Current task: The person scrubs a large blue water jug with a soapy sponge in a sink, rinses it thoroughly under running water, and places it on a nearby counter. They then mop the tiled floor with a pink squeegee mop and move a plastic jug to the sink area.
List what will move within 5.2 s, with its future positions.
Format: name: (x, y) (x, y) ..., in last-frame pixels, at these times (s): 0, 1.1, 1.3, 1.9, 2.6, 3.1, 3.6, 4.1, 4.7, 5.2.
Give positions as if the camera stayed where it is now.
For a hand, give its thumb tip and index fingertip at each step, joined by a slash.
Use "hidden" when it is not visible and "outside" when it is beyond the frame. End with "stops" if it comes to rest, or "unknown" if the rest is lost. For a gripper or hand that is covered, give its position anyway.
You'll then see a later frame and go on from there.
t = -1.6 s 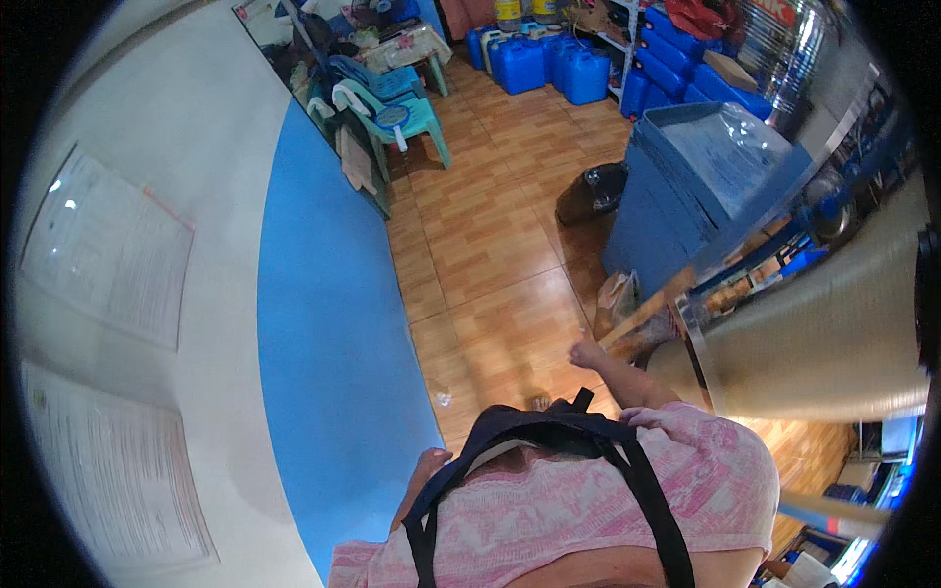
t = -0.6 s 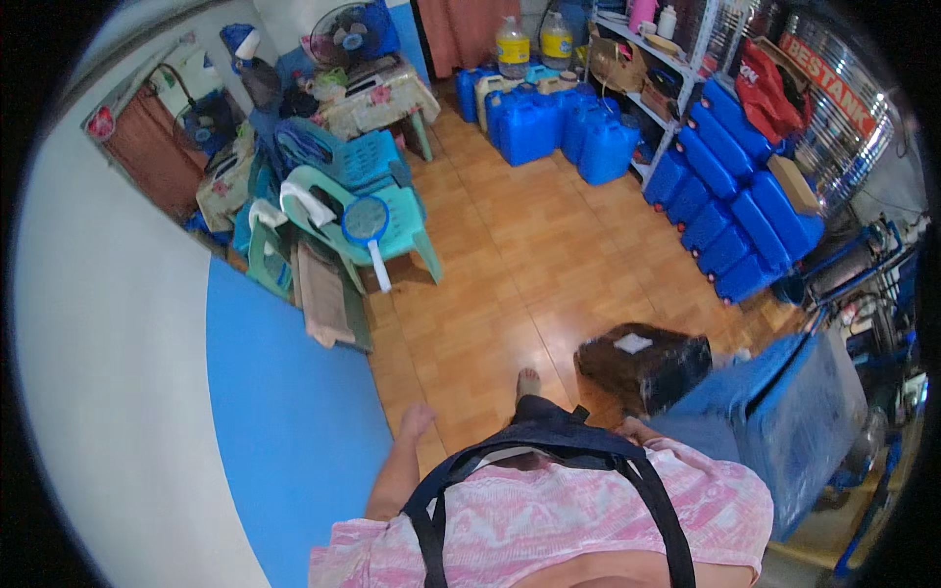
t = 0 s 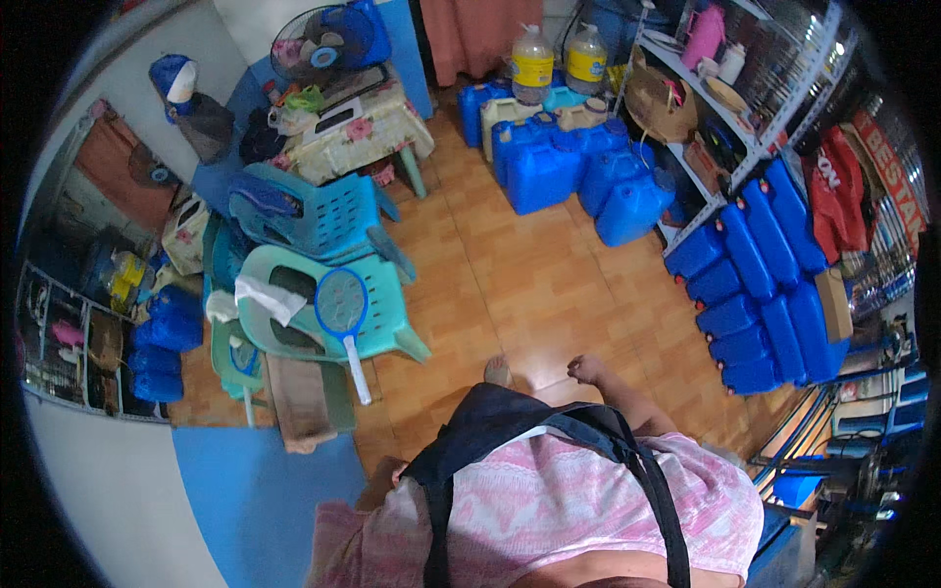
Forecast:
clear plastic bottle with yellow label: (531, 65) (531, 65) (531, 65) (534, 67) (549, 65) (570, 174) (564, 222) (574, 222) (552, 343) (494, 543)
clear plastic bottle with yellow label: (585, 62) (585, 62) (585, 62) (588, 64) (596, 100) (605, 218) (575, 261) (552, 270) (505, 438) outside
blue plastic jerrycan: (541, 173) (541, 173) (541, 173) (541, 173) (541, 173) (541, 173) (543, 170) (542, 177) (587, 233) hidden
left hand: (407, 473)/(403, 475) (498, 103)/(499, 104) (517, 39)/(514, 42) (526, 41)/(521, 45) (564, 37)/(566, 44) (570, 123)/(571, 133) (534, 167)/(531, 160) (548, 172)/(544, 167) (583, 222)/(593, 217) unknown
right hand: (569, 373)/(570, 369) (589, 88)/(588, 79) (577, 53)/(577, 43) (585, 43)/(582, 37) (555, 50)/(566, 49) (581, 143)/(585, 147) (580, 205)/(582, 205) (579, 219)/(583, 224) (554, 345)/(562, 357) outside

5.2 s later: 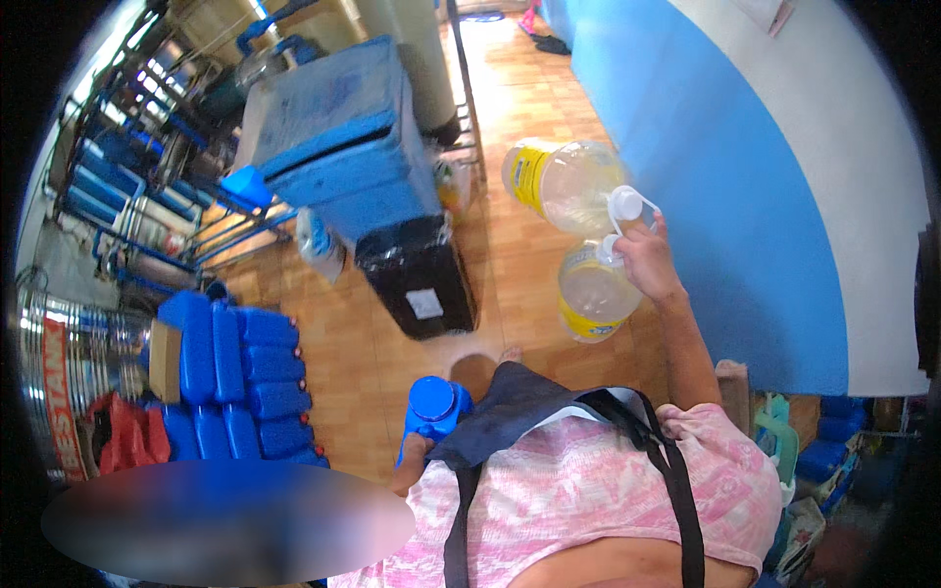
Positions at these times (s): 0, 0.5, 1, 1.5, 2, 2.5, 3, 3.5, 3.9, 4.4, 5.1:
clear plastic bottle with yellow label: (597, 290) (630, 120) (603, 42) outside outside outside outside outside outside (265, 4) (204, 31)
clear plastic bottle with yellow label: (568, 184) (596, 44) outside outside outside outside outside outside outside (241, 7) (208, 35)
blue plastic jerrycan: hidden hidden hidden hidden hidden hidden (420, 50) (387, 55) (342, 64) (305, 72) (275, 95)
right hand: (628, 252)/(621, 251) (646, 83)/(641, 82) (609, 17)/(604, 15) outside outside outside outside outside outside outside (191, 18)/(189, 18)

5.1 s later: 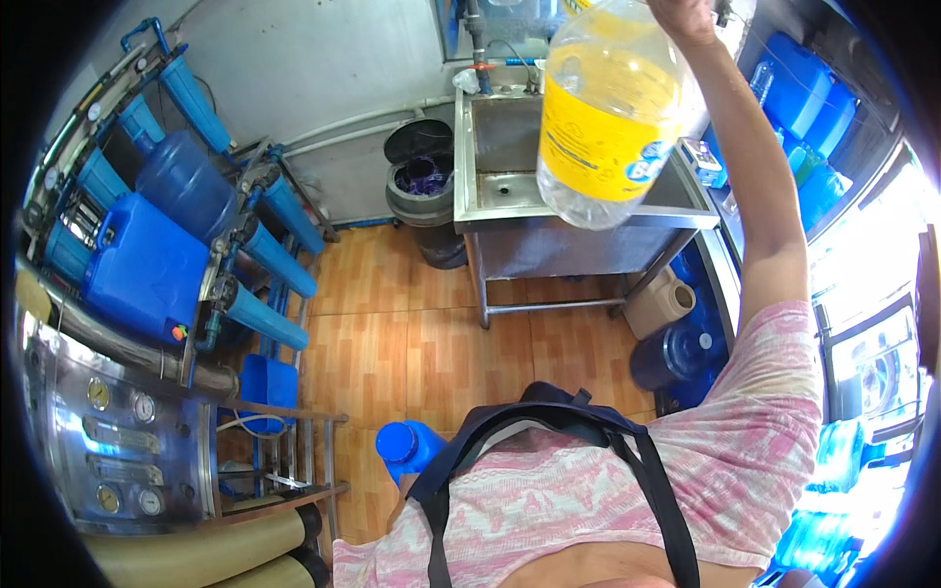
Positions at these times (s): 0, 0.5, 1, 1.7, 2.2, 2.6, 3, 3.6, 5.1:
clear plastic bottle with yellow label: (607, 118) (518, 146) (517, 189) (531, 179) (518, 183) (523, 177) (523, 177) (523, 177) hidden
clear plastic bottle with yellow label: (614, 149) (575, 79) (508, 128) (507, 132) (512, 141) (512, 141) (512, 141) (512, 141) hidden
blue plastic jerrycan: (410, 451) (429, 344) (464, 290) (454, 245) (413, 212) (401, 208) (398, 185) (410, 169) (403, 414)
left hand: (423, 468)/(399, 465) (433, 419)/(406, 425) (454, 405)/(425, 410) (445, 364)/(418, 369) (441, 326)/(434, 332) (438, 308)/(437, 312) (433, 274)/(432, 279) (450, 273)/(451, 276) (521, 550)/(521, 554)
right hand: outside (524, 118)/(521, 110) (516, 146)/(509, 138) (512, 105)/(506, 107) (519, 177)/(511, 162) (522, 207)/(526, 194) (522, 205)/(531, 195) (523, 211)/(529, 201) (359, 504)/(330, 512)

